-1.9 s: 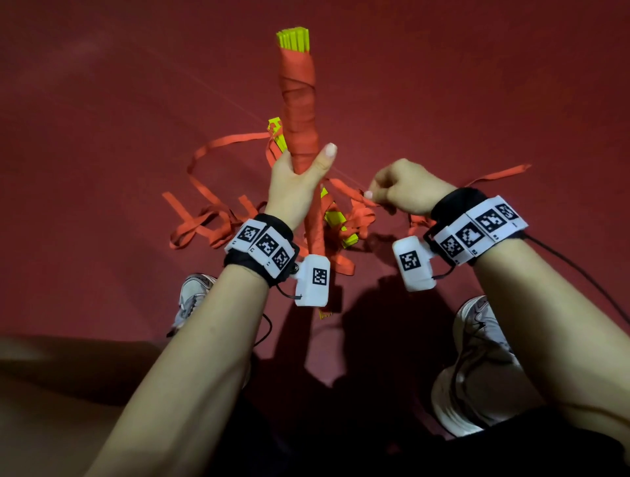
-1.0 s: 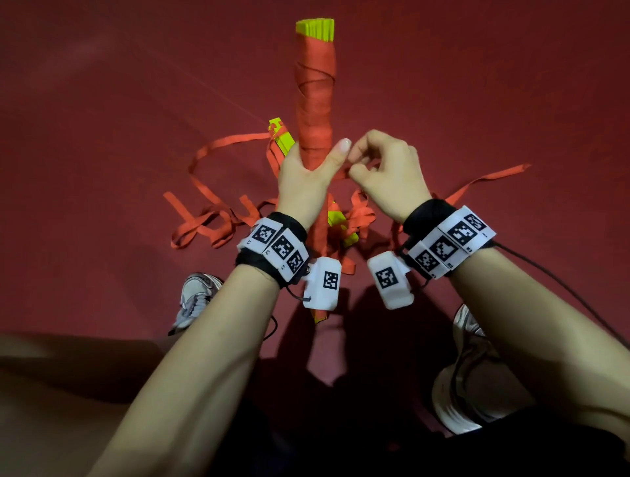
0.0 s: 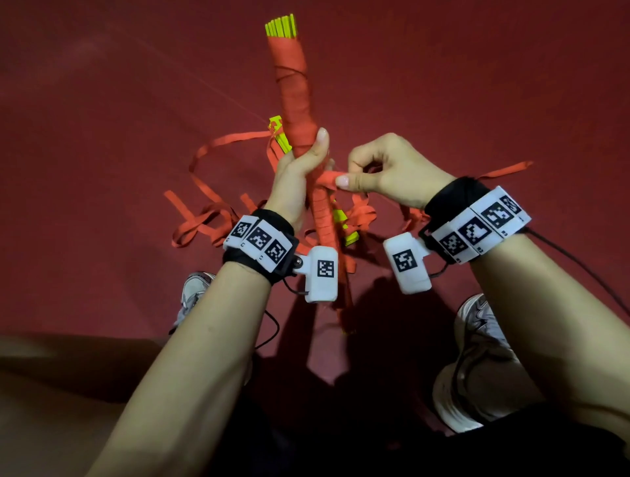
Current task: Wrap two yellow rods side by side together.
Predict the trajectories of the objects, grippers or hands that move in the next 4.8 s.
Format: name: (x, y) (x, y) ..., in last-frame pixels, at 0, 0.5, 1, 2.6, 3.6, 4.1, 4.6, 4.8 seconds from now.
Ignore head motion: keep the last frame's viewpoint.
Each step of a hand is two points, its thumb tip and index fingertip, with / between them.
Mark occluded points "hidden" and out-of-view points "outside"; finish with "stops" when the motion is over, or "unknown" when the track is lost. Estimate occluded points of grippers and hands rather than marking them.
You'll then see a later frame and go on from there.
yellow rod bundle wrapped in orange: (314, 177) (316, 181) (331, 181) (311, 167) (310, 164) (319, 164) stops
long orange strap: (337, 180) (350, 165) (353, 179) (348, 164) (353, 161) (352, 175) (357, 175) (351, 186)
left hand: (334, 134)/(326, 161) (332, 138)/(353, 156) (345, 165)/(366, 149) (331, 134)/(310, 136) (330, 149)/(317, 143) (346, 160)/(334, 151) (334, 160)/(334, 146) (328, 162)/(334, 148)
right hand: (331, 182)/(357, 192) (326, 172)/(339, 182) (330, 183)/(355, 194) (349, 166)/(350, 159) (339, 165)/(347, 165) (351, 161)/(369, 187) (352, 165)/(349, 153) (341, 171)/(343, 172)

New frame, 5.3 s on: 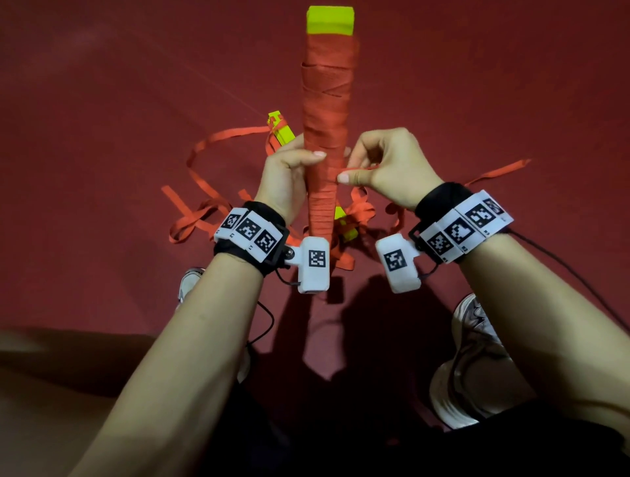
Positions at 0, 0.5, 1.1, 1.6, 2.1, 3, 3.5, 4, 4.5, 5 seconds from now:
yellow rod bundle wrapped in orange: (323, 165) (325, 166) (322, 164) (315, 160) (308, 158) (308, 161) (317, 156) (322, 164) (331, 166) (326, 174)
long orange strap: (352, 172) (349, 174) (356, 164) (348, 165) (356, 157) (348, 166) (350, 178) (341, 170) (348, 173) (338, 192)
left hand: (322, 160)/(339, 145) (320, 145)/(324, 144) (338, 146)/(332, 144) (325, 134)/(325, 145) (321, 130)/(319, 136) (322, 130)/(322, 142) (320, 126)/(327, 136) (327, 129)/(336, 142) (317, 118)/(356, 146) (327, 121)/(339, 151)
right hand: (336, 180)/(353, 174) (327, 175)/(350, 175) (338, 166)/(347, 176) (348, 169)/(364, 163) (361, 145)/(364, 170) (354, 154)/(357, 175) (369, 175)/(347, 177) (336, 173)/(369, 179) (338, 171)/(360, 178) (315, 190)/(343, 196)

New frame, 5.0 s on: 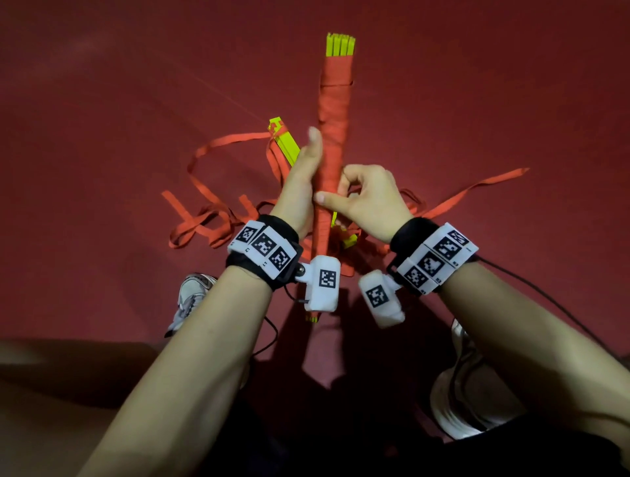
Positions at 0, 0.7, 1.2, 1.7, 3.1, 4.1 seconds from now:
yellow rod bundle wrapped in orange: (328, 182) (289, 183) (308, 181) (300, 182) (270, 171) (286, 173)
long orange strap: (340, 200) (376, 170) (385, 161) (375, 186) (442, 76) (337, 187)
left hand: (329, 129)/(340, 159) (320, 177)/(304, 169) (335, 188)/(323, 172) (329, 192)/(316, 177) (299, 171)/(284, 155) (319, 170)/(304, 161)
right hand: (317, 197)/(345, 203) (381, 171)/(392, 162) (387, 175)/(391, 121) (429, 146)/(428, 143) (540, 11)/outside (331, 175)/(340, 189)

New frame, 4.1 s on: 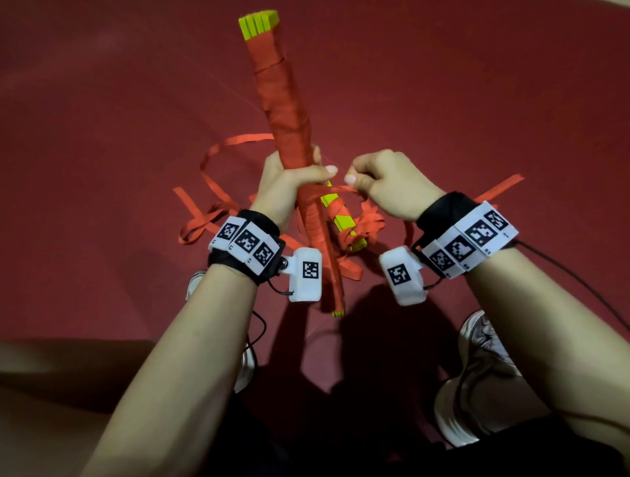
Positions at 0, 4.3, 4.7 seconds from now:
yellow rod bundle wrapped in orange: (303, 175) (326, 173) (352, 150)
long orange strap: (352, 191) (334, 209) (360, 153)
right hand: (347, 179)/(356, 193) (322, 195)/(337, 204) (362, 152)/(366, 167)

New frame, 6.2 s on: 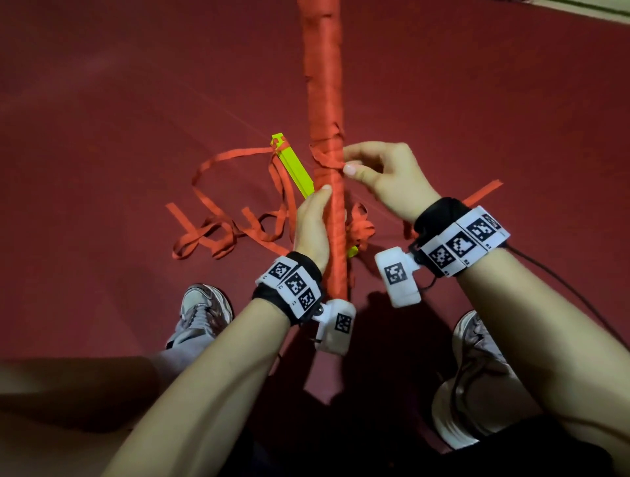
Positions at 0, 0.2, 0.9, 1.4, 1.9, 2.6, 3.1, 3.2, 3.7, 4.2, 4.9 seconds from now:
yellow rod bundle wrapped in orange: (329, 157) (343, 161) (330, 171) (343, 155) (355, 153) (345, 144) (331, 138) (331, 137) (351, 121) (363, 135) (362, 127)
long orange strap: (340, 165) (351, 171) (342, 183) (347, 189) (357, 192) (356, 175) (344, 163) (346, 167) (351, 161) (372, 177) (362, 178)
left hand: (338, 188)/(344, 192) (368, 225)/(356, 217) (356, 235)/(352, 230) (364, 228)/(355, 217) (375, 239)/(369, 229) (366, 244)/(366, 227) (356, 221)/(350, 221) (362, 231)/(354, 224) (374, 216)/(358, 207) (377, 248)/(374, 235) (373, 229)/(381, 220)
right hand: (344, 169)/(339, 161) (347, 176)/(342, 182) (342, 183)/(336, 189) (342, 187)/(354, 183) (351, 187)/(341, 192) (352, 179)/(349, 202) (351, 166)/(347, 156) (346, 168)/(339, 161) (343, 158)/(353, 163) (363, 167)/(338, 164) (348, 174)/(346, 180)

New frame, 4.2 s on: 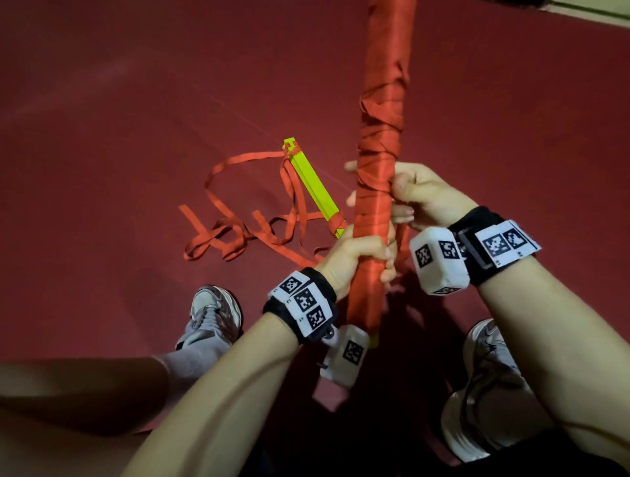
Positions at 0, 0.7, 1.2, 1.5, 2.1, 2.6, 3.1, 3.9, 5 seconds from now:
yellow rod bundle wrapped in orange: (379, 143) (379, 134) (356, 127) (361, 128) (364, 123) (354, 117) (369, 99) (365, 109) (369, 112)
long orange strap: (387, 184) (376, 185) (362, 169) (365, 174) (379, 186) (359, 175) (368, 172) (359, 189) (376, 183)
left hand: (391, 255)/(387, 242) (387, 236)/(394, 227) (366, 233)/(361, 217) (382, 228)/(377, 217) (380, 241)/(395, 219) (376, 229)/(368, 217) (387, 215)/(378, 209) (379, 227)/(371, 216) (378, 227)/(375, 212)
right hand: (379, 174)/(353, 170) (363, 180)/(360, 186) (362, 166)/(360, 164) (357, 172)/(367, 185) (367, 163)/(340, 175) (358, 172)/(353, 171) (367, 171)/(367, 147) (346, 186)/(360, 174) (360, 173)/(349, 180)

